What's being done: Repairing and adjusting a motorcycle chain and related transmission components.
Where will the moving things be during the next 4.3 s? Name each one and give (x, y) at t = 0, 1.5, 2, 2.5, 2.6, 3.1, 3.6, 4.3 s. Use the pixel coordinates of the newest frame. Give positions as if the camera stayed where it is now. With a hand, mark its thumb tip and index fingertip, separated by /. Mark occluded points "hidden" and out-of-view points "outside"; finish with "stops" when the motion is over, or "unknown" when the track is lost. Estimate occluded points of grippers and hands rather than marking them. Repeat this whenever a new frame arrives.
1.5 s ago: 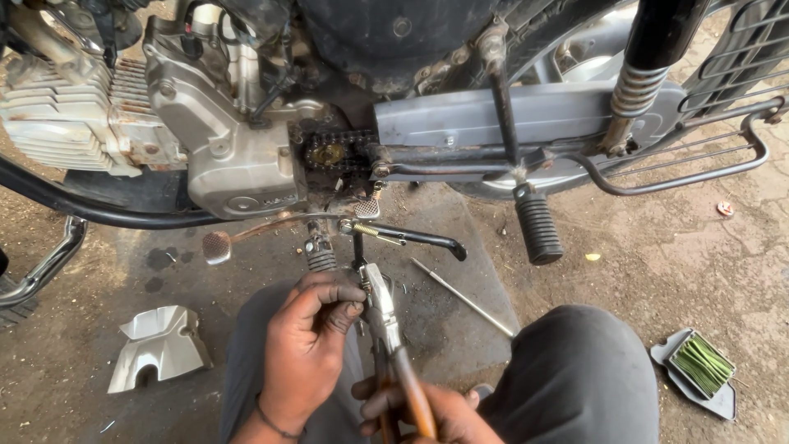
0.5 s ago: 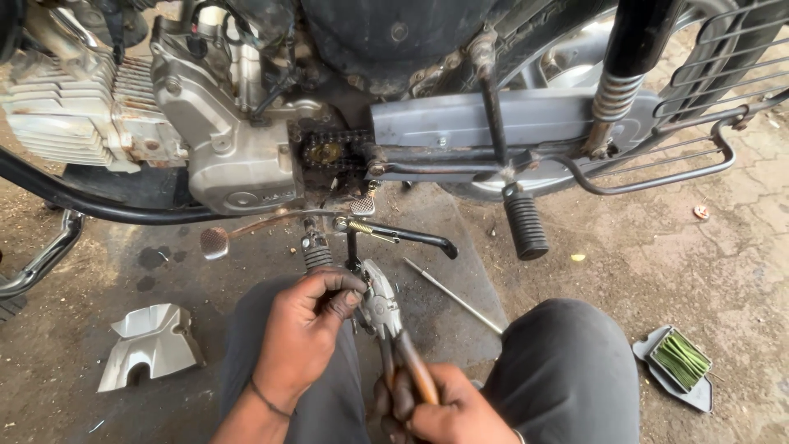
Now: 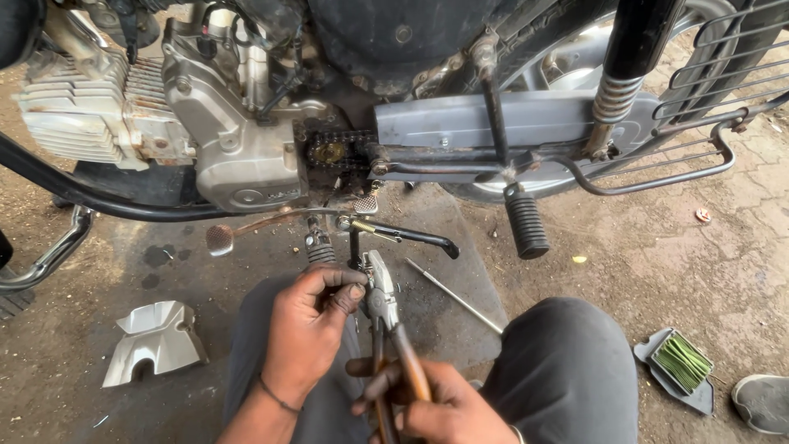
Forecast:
orange-handled pliers: (392, 335) (395, 333) (411, 319) (417, 317) (419, 313) (413, 313) (412, 322) (413, 329)
small metal lever with ring end: (362, 302) (365, 315) (350, 309) (334, 338) (334, 336) (342, 333) (346, 344) (347, 354)
left hand: (361, 291)/(364, 282) (363, 290)/(366, 283) (339, 281)/(345, 273) (336, 303)/(349, 296) (336, 302)/(348, 292) (338, 298)/(350, 288) (341, 305)/(350, 297) (344, 310)/(355, 302)
right hand: (414, 422)/(371, 398) (400, 410)/(392, 397) (421, 397)/(402, 339) (440, 337)/(431, 300) (437, 336)/(432, 303) (441, 341)/(428, 306) (420, 340)/(424, 314) (433, 347)/(431, 318)

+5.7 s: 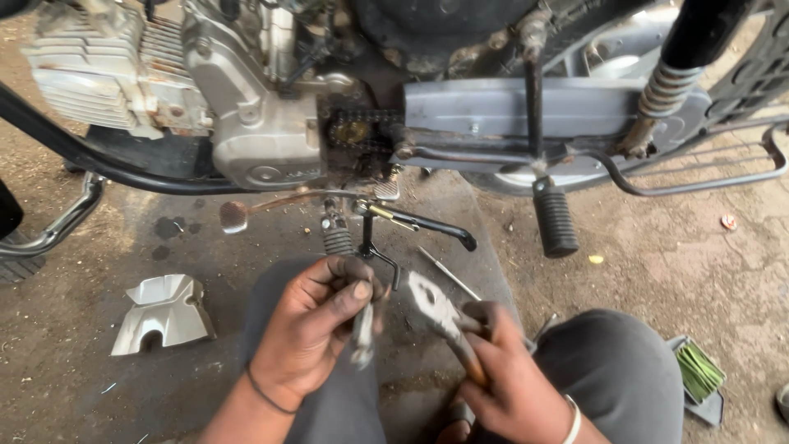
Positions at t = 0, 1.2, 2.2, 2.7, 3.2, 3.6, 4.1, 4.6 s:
orange-handled pliers: (452, 328) (443, 333) (449, 342) (456, 340) (457, 325) (444, 332) (425, 334) (413, 332)
small metal lever with ring end: (364, 328) (370, 310) (376, 296) (334, 297) (296, 298) (325, 308) (388, 323) (370, 348)
left hand: (362, 290)/(366, 280) (374, 280)/(377, 268) (395, 300)/(395, 271) (334, 269)/(334, 267) (285, 277)/(292, 266) (316, 285)/(329, 270) (384, 297)/(379, 275) (396, 309)/(393, 290)
right hand: (468, 389)/(442, 339) (460, 388)/(445, 344) (473, 379)/(465, 360) (484, 385)/(475, 361) (477, 366)/(468, 335) (454, 368)/(448, 355) (417, 343)/(426, 349) (416, 316)/(410, 293)

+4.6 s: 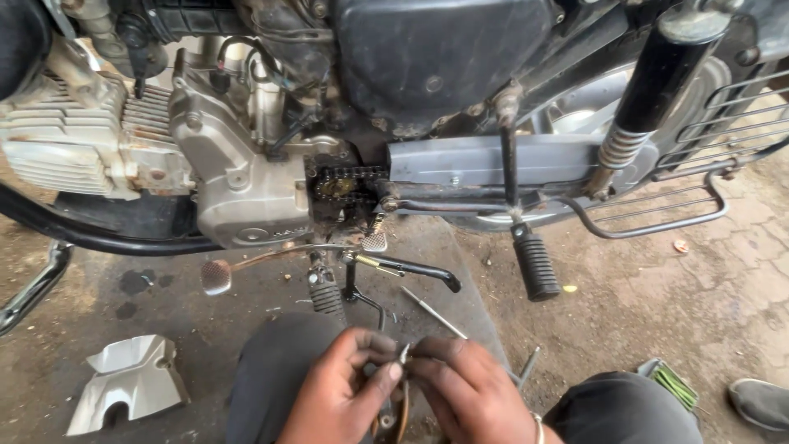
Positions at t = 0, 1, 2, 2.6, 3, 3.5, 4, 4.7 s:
orange-handled pliers: (402, 392) (402, 392) (402, 392) (402, 392) (402, 392) (402, 392) (408, 384) (435, 387)
small metal lever with ring end: (374, 417) hidden hidden (386, 396) (389, 398) (379, 384) hidden hidden
left hand: (397, 373)/(392, 352) (401, 380)/(402, 359) (397, 389)/(395, 377) (392, 369)/(389, 345) (396, 373)/(397, 351) (392, 357)/(398, 352) (383, 351)/(387, 350) (389, 369)/(384, 371)
right hand: (420, 383)/(414, 361) (437, 389)/(444, 358) (424, 391)/(437, 372) (442, 372)/(435, 352) (418, 373)/(421, 364) (416, 368)/(418, 373) (386, 392)/(413, 405) (434, 403)/(455, 365)

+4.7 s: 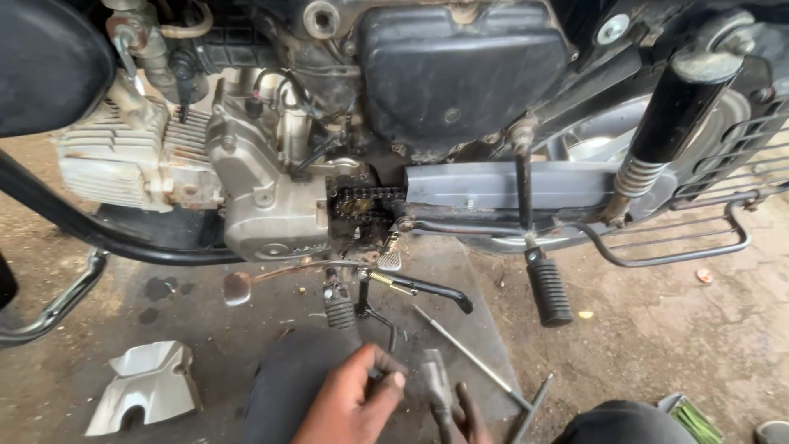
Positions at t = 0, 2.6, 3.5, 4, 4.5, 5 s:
orange-handled pliers: (441, 401) (427, 417) (428, 421) (428, 423) (426, 429) (447, 392)
left hand: (399, 379)/(394, 382) (393, 398)/(393, 409) (398, 409)/(400, 415) (394, 406)/(401, 410) (391, 411)/(402, 407) (393, 395)/(396, 408)
right hand: (440, 417)/(462, 381) (424, 429)/(427, 403) unknown

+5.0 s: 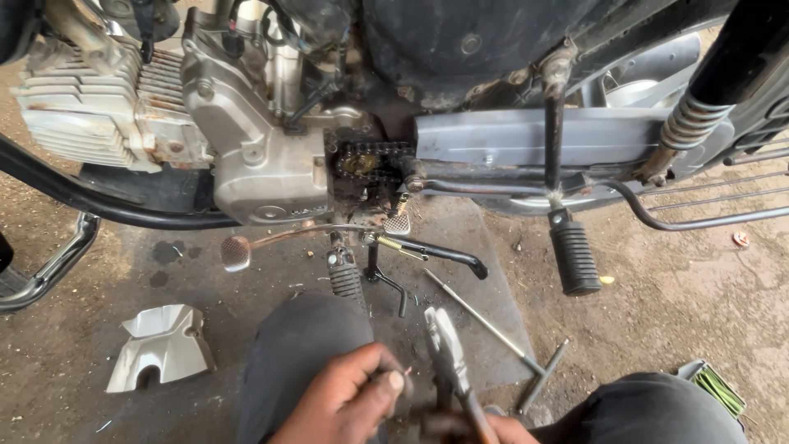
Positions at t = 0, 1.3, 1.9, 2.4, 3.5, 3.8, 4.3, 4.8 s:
orange-handled pliers: (459, 376) (441, 394) (437, 401) (450, 386) (440, 407) (446, 393) (445, 385) (440, 391)
left hand: (399, 382)/(401, 395) (407, 380)/(416, 381) (399, 388)/(407, 387) (400, 380)/(403, 393) (399, 396)/(409, 396) (398, 389)/(402, 402) (401, 379)/(397, 381) (397, 389)/(398, 372)
right hand: (468, 436)/(448, 413) (454, 423)/(449, 410) (460, 426)/(462, 417) outside/(441, 430) outside outside/(444, 430) (456, 431)/(452, 383) (449, 418)/(443, 386)

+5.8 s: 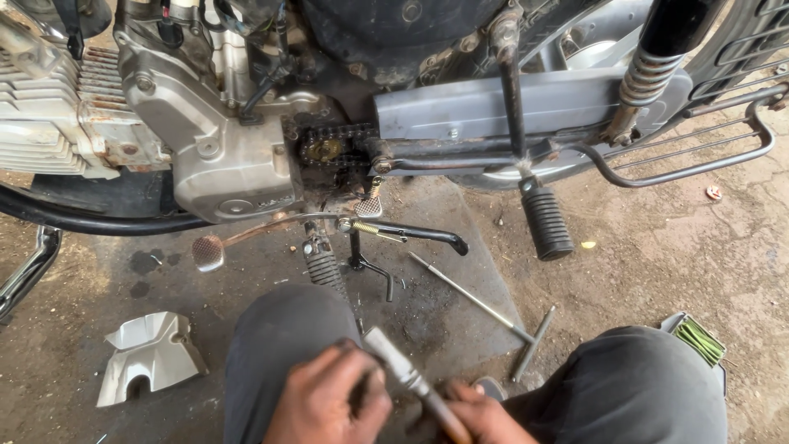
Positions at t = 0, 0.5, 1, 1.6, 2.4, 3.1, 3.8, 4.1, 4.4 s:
orange-handled pliers: (418, 386) (437, 366) (421, 371) (414, 379) (427, 378) (431, 376) (446, 347) (429, 367) (422, 362)
small metal lever with ring end: (353, 384) (353, 387) (346, 372) (352, 365) (356, 366) (353, 362) (349, 357) (353, 364) (353, 368)
left hand: (376, 382)/(373, 373) (382, 375)/(381, 363) (373, 365)/(370, 354) (373, 365)/(368, 362) (382, 375)/(385, 368) (380, 389)/(387, 377) (383, 367)/(381, 360) (378, 356)/(372, 348) (374, 361)/(370, 349)
right hand: (439, 431)/(427, 413) (443, 432)/(428, 376) (432, 391)/(443, 363) (433, 408)/(433, 390) (442, 408)/(430, 372) (456, 403)/(448, 374) (456, 400)/(434, 348) (442, 377)/(445, 342) (427, 382)/(440, 351)

